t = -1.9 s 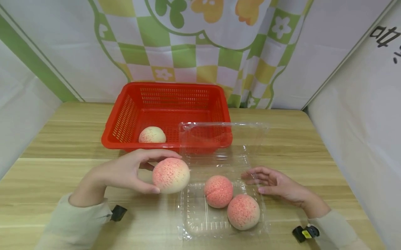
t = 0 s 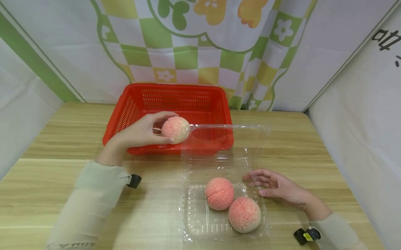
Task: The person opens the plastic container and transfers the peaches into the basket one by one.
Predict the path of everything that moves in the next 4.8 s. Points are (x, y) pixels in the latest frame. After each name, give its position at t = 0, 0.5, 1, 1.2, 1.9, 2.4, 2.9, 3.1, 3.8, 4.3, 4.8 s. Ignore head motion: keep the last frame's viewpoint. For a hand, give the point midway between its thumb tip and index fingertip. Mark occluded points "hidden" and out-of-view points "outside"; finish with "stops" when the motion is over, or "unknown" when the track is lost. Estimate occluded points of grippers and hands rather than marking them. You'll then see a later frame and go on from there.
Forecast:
pink and cream peach: (175, 130) (183, 132) (184, 136) stops
left hand: (173, 129) (179, 132) (180, 134) (180, 136) (178, 135) (169, 129) (153, 142) (163, 156) (201, 183) (213, 188) (216, 190)
right hand: (247, 182) (247, 181) (247, 182) (247, 181) (247, 181) (247, 181) (245, 172) (243, 170) (243, 161) (240, 162) (238, 163)

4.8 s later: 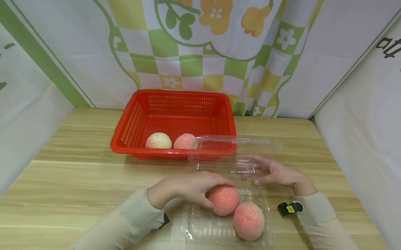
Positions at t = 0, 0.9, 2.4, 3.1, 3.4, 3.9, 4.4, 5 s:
pink peach: (223, 199) (221, 202) (204, 188) (185, 183) (175, 178) (158, 158) (154, 128) (154, 117)
left hand: (219, 196) (216, 199) (200, 186) (182, 180) (171, 175) (155, 156) (152, 128) (153, 116)

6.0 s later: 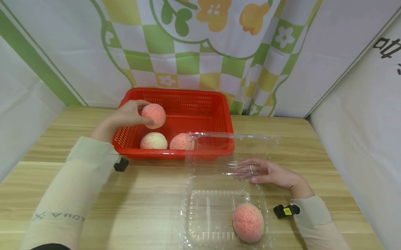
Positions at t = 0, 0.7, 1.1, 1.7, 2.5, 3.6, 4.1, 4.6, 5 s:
pink peach: (153, 116) (153, 122) (154, 124) (149, 125) stops
left hand: (150, 114) (149, 121) (150, 122) (151, 112) (158, 127) (236, 200) (241, 207) (247, 218) (245, 219)

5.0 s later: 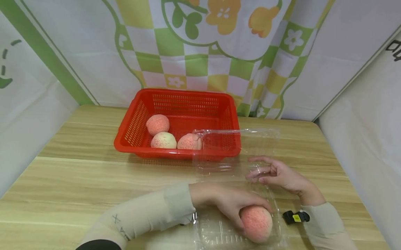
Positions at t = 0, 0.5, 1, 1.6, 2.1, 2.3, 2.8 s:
pink and cream peach: (256, 224) (245, 213) (236, 202) (219, 186) (194, 160) (181, 138) (175, 107)
left hand: (251, 220) (241, 210) (231, 199) (213, 184) (189, 158) (177, 138) (172, 107)

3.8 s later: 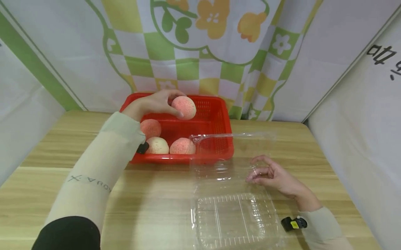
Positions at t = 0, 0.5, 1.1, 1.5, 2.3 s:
pink and cream peach: (184, 108) (184, 120) (181, 127) stops
left hand: (180, 108) (181, 120) (179, 125) (179, 125) (183, 98)

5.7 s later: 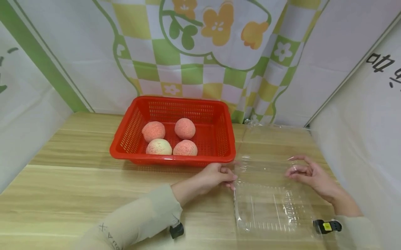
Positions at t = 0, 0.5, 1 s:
clear plastic clamshell container: (271, 178) (277, 169) (280, 168)
left hand: (232, 170) (239, 163) (241, 160)
right hand: (282, 167) (287, 159) (288, 152)

